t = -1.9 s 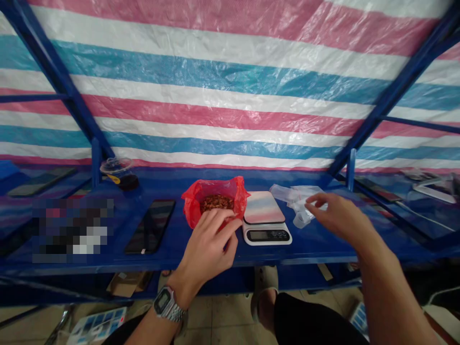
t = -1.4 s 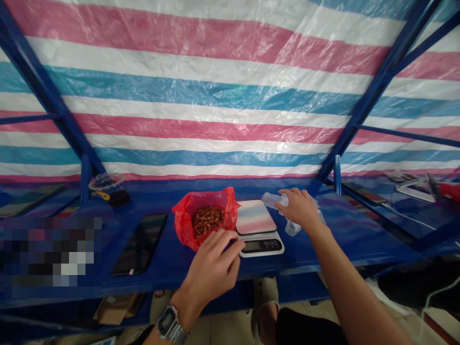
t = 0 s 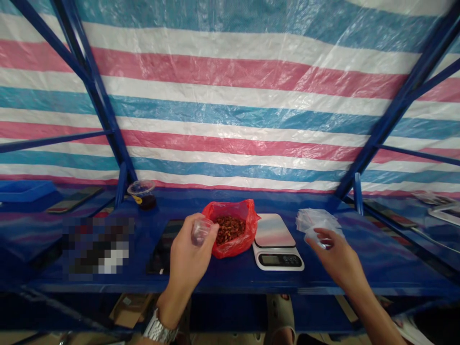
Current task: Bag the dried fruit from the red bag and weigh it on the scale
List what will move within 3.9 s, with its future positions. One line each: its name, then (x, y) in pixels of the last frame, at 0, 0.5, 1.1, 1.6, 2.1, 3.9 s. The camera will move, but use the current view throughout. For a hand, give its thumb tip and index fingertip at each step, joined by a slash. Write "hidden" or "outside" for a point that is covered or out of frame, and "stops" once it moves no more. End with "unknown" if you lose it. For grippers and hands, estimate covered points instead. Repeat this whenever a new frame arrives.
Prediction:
small clear zip bag: (201, 232) (220, 241) (216, 236) (218, 228) (224, 228) (211, 224)
small clear plastic scoop cup: (316, 239) (276, 232) (230, 224) (234, 219) (236, 223) (230, 219)
left hand: (214, 225)/(206, 219) (224, 241)/(220, 230) (228, 235)/(223, 228) (222, 233)/(218, 215) (227, 233)/(226, 217) (215, 226)/(217, 223)
right hand: (308, 237)/(314, 233) (245, 221)/(232, 217) (235, 231)/(221, 217) (238, 224)/(237, 206) (240, 230)/(226, 212) (237, 222)/(229, 215)

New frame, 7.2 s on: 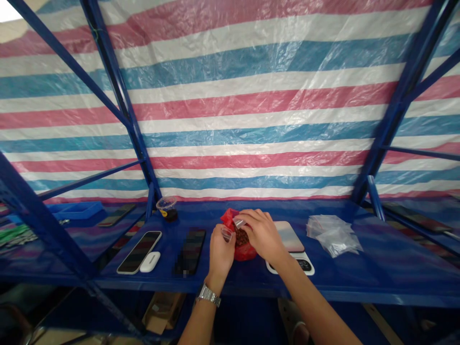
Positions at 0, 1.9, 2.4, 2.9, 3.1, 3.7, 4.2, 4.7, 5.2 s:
small clear zip bag: (226, 236) (225, 235) (221, 242) (234, 252) (239, 255) (256, 255) (267, 252) (270, 244) (266, 239)
small clear plastic scoop cup: (238, 223) (230, 224) (245, 231) stops
left hand: (232, 233)/(230, 234) (230, 234)/(228, 232) (228, 240)/(224, 240) (246, 246)/(237, 249) (247, 244)/(238, 248) (264, 253)/(261, 254) (278, 250)/(275, 250) (279, 243)/(276, 242) (277, 235)/(272, 234)
right hand: (245, 227)/(235, 222) (239, 224)/(229, 220) (288, 242)/(272, 213) (301, 258)/(289, 221) (307, 259)/(294, 222) (289, 238)/(284, 221) (289, 241)/(286, 221) (300, 232)/(300, 224) (294, 227)/(290, 220)

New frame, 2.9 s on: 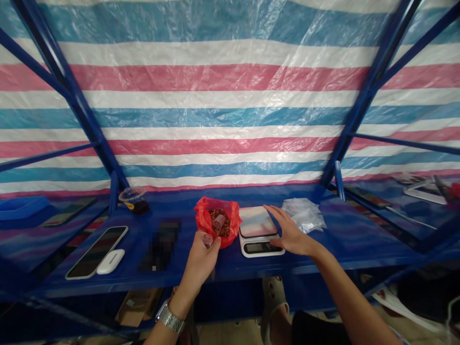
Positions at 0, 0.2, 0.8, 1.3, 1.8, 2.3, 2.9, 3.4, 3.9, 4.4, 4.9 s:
small clear zip bag: (208, 242) (212, 245) (229, 244) (240, 239) (244, 231) (239, 226) (241, 228) (258, 207) (261, 215) stops
left hand: (220, 235)/(211, 239) (221, 233)/(212, 237) (238, 240)/(234, 242) (251, 236)/(248, 236) (253, 228)/(250, 227) (250, 222)/(246, 221) (249, 233)/(239, 214) (251, 232)/(236, 206) (228, 226)/(218, 206) (227, 222)/(229, 213) (229, 219)/(232, 212)
right hand: (273, 240)/(264, 207) (279, 241)/(269, 207) (263, 222)/(259, 207) (263, 225)/(261, 206) (274, 216)/(275, 208) (268, 212)/(264, 205) (247, 236)/(244, 235) (269, 209)/(266, 210) (273, 219)/(271, 225) (287, 204)/(282, 210) (282, 209)/(279, 215)

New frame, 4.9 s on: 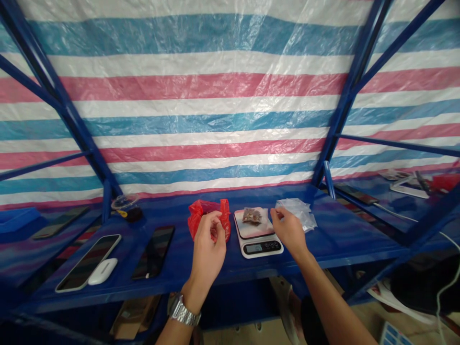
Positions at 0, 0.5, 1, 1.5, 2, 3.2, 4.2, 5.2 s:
small clear zip bag: (254, 217) (253, 216) (227, 220) (208, 219) (202, 223) (251, 222) (252, 223) (237, 227)
left hand: (219, 222)/(223, 215) (220, 222)/(223, 215) (232, 225)/(227, 208) (195, 227)/(204, 210) (203, 225)/(199, 219) (233, 230)/(218, 202) (220, 221)/(224, 213) (232, 220)/(232, 214)
right hand: (272, 210)/(270, 216) (262, 212)/(262, 215) (236, 217)/(233, 218) (256, 205)/(250, 206) (253, 207)/(247, 209) (266, 213)/(263, 213) (276, 208)/(271, 207) (244, 219)/(243, 220)

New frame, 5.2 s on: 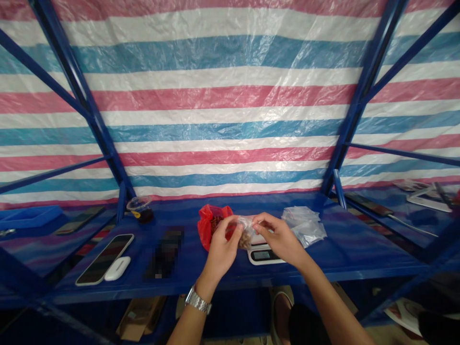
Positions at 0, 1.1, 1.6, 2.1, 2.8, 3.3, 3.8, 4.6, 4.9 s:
small clear zip bag: (247, 232) (233, 233) (230, 235) (230, 236) (255, 206) (246, 207) stops
small clear zip bag: hidden hidden hidden hidden hidden hidden (281, 201) (229, 244) (200, 227)
left hand: (241, 225)/(241, 219) (228, 223)/(233, 225) (229, 226)/(228, 227) (229, 231)/(230, 236) (210, 225)/(218, 223) (202, 224)/(209, 224) (207, 230)/(213, 229) (228, 248)/(228, 234) (204, 230)/(200, 219)
right hand: (253, 224)/(251, 225) (232, 222)/(235, 212) (233, 224)/(233, 211) (232, 227)/(233, 218) (258, 195)/(261, 193) (271, 203)/(272, 201) (284, 202)/(286, 195) (236, 239)/(236, 226) (229, 228)/(223, 226)

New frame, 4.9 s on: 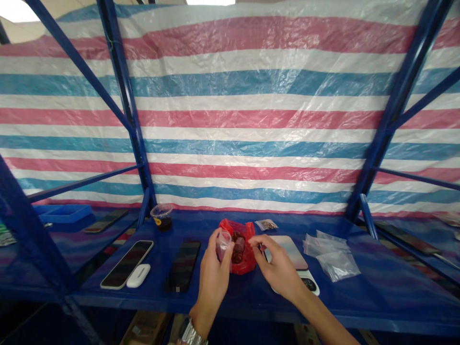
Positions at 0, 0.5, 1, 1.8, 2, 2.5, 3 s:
small clear zip bag: (224, 241) (234, 262) (231, 263) (227, 264) (228, 262) (222, 252) (231, 254)
left hand: (229, 245)/(224, 234) (239, 260)/(235, 259) unknown
right hand: (254, 246)/(248, 243) (241, 247)/(239, 246) (254, 250)/(244, 250) (247, 254)/(239, 247) (244, 254)/(236, 248) (241, 246)/(234, 241) (242, 250)/(231, 248)

